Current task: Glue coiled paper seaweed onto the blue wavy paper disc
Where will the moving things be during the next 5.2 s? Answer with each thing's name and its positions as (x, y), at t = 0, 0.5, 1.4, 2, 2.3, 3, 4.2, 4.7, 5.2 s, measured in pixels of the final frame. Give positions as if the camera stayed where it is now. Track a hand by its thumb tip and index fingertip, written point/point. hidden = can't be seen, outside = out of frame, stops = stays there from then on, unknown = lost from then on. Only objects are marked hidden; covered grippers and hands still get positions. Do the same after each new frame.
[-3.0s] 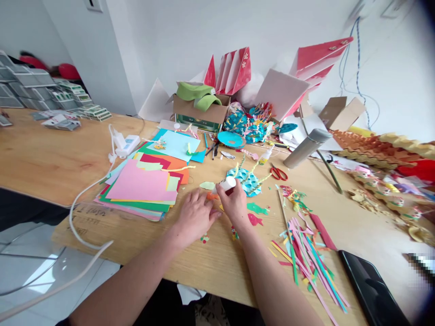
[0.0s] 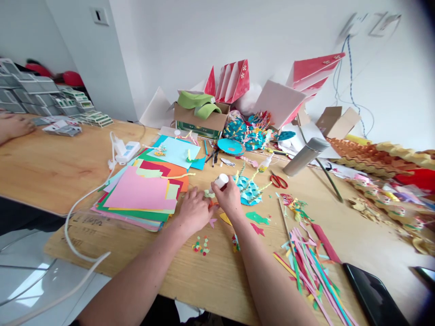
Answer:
white glue bottle: (220, 182) (221, 182) (220, 182) (244, 175) (303, 159) (280, 179) (271, 184) stops
thin wooden stick: (284, 222) (284, 222) (284, 222) (284, 222) (284, 222) hidden (330, 207) (232, 177) (227, 174)
left hand: (216, 206)/(210, 203) (216, 206)/(210, 203) (216, 206)/(210, 203) (216, 206)/(209, 198) (215, 205)/(209, 198) (215, 204)/(211, 195) (209, 191)/(209, 185) (201, 198)/(205, 195) (208, 204)/(207, 198)
right hand: (214, 184)/(221, 185) (214, 183)/(221, 185) (214, 183)/(221, 186) (237, 172)/(242, 173) (293, 163)/(305, 161) (267, 181)/(272, 181) (326, 203)/(324, 206) (227, 181)/(225, 180) (222, 176)/(222, 177)

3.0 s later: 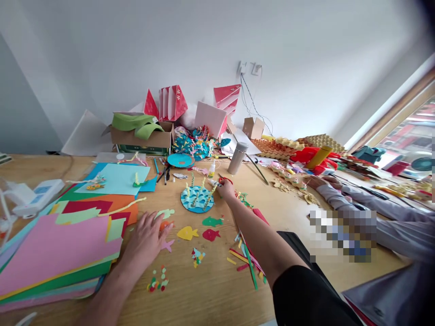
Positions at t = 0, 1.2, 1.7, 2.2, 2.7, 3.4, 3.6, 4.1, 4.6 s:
white glue bottle: (223, 181) (217, 187) stops
thin wooden stick: hidden (248, 196) (175, 194) (171, 191) (173, 191) (171, 195) stops
left hand: (169, 225)/(165, 217) (156, 214)/(159, 207) (152, 225)/(159, 219) (162, 228)/(161, 222) stops
right hand: (216, 185)/(220, 183) (249, 193)/(248, 196) (172, 199)/(172, 198) (169, 194)/(169, 196) (169, 199)/(168, 206) (168, 202)/(166, 208) stops

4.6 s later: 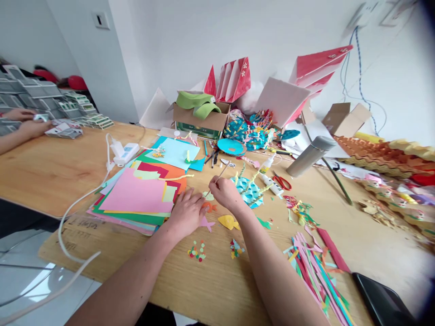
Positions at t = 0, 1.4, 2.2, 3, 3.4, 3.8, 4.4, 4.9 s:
thin wooden stick: (217, 179) (217, 179) (218, 179) (220, 176) (235, 176) (229, 186) (226, 187) (226, 188)
left hand: (207, 207)/(207, 201) (207, 207)/(206, 201) (206, 207)/(206, 202) (206, 207)/(206, 203) (204, 205)/(204, 207) (213, 225)/(212, 216) (212, 224)/(209, 218) (212, 224)/(209, 218)
right hand: (214, 185)/(210, 190) (213, 184)/(210, 188) (213, 184)/(210, 188) (215, 183)/(211, 188) (225, 180)/(221, 186) (219, 189)/(217, 196) (215, 193)/(214, 200) (214, 193)/(213, 200)

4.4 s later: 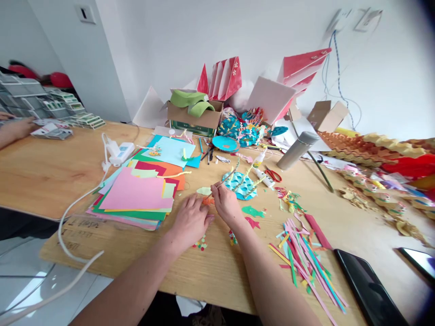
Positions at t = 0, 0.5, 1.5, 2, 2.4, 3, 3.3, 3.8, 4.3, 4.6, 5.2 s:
thin wooden stick: (224, 181) (223, 182) (223, 182) (222, 182) (222, 182) (222, 182) (221, 183) (225, 183) (234, 181) (216, 186) (212, 190)
left hand: (212, 216)/(208, 211) (212, 216)/(208, 211) (212, 217)/(208, 211) (212, 216)/(209, 211) (212, 217)/(209, 211) (212, 216)/(209, 211) (212, 217)/(209, 212) (212, 216)/(209, 212) (196, 221)/(200, 213) (201, 234)/(203, 220) (202, 234)/(203, 219)
right hand: (213, 187)/(212, 193) (213, 187)/(212, 194) (213, 187)/(212, 194) (212, 188)/(212, 196) (213, 187)/(213, 196) (213, 187)/(213, 195) (212, 188)/(212, 197) (217, 185)/(215, 194) (222, 182)/(220, 191) (207, 190)/(208, 200) (205, 195)/(205, 204)

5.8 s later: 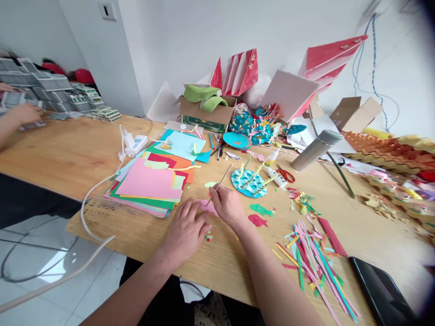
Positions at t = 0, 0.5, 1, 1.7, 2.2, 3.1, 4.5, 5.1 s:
thin wooden stick: (219, 185) (219, 185) (219, 185) (221, 184) (220, 185) (220, 184) (259, 187) (263, 191)
left hand: (208, 225)/(210, 213) (208, 225)/(210, 213) (208, 226)/(211, 213) (208, 225)/(210, 213) (208, 225)/(210, 213) (208, 225)/(210, 212) (207, 225)/(210, 212) (243, 229)/(241, 217)
right hand: (211, 189)/(213, 199) (211, 189)/(212, 198) (211, 189)/(213, 199) (212, 188)/(213, 198) (212, 188)/(213, 198) (212, 189)/(212, 198) (255, 176)/(248, 187) (249, 194)/(246, 202)

